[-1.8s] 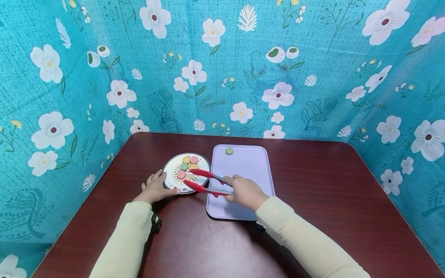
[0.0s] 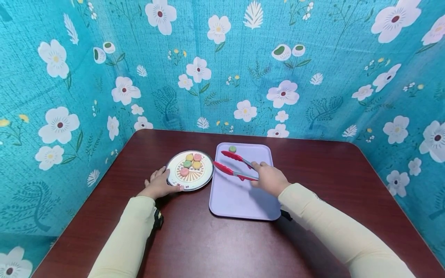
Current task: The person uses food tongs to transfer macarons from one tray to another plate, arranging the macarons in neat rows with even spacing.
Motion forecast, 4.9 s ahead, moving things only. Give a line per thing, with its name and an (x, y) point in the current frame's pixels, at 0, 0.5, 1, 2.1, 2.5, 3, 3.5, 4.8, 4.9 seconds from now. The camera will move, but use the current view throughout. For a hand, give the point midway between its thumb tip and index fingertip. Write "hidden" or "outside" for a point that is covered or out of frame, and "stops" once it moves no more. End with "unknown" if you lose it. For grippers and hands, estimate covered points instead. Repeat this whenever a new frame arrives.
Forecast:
red-tipped metal tongs: (240, 166) (244, 165) (247, 163) (249, 160) (249, 160) (249, 160) (249, 161) (254, 158) (254, 158)
right hand: (255, 175) (259, 173) (262, 171) (263, 167) (263, 167) (262, 167) (262, 167) (268, 166) (268, 166)

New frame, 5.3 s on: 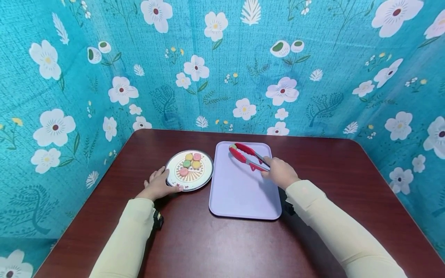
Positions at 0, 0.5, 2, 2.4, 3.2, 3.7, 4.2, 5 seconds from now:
red-tipped metal tongs: (252, 158) (248, 162) (240, 167) (236, 168) (230, 169) (226, 169) (222, 171) (219, 175)
green macaron: (232, 147) (228, 150) (217, 154) (213, 155) (207, 156) (202, 157) (198, 161) (196, 166)
right hand: (267, 166) (263, 170) (256, 174) (253, 175) (246, 176) (241, 176) (238, 178) (235, 182)

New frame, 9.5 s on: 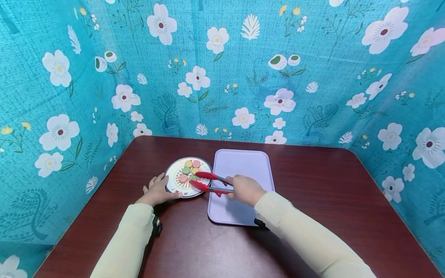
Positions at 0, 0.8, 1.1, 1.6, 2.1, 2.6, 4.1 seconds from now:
red-tipped metal tongs: (216, 185) (229, 180) (236, 178) (251, 173) (263, 171) (277, 171) (303, 174)
right hand: (231, 191) (244, 188) (251, 186) (266, 184) (280, 181) (292, 182) (314, 188)

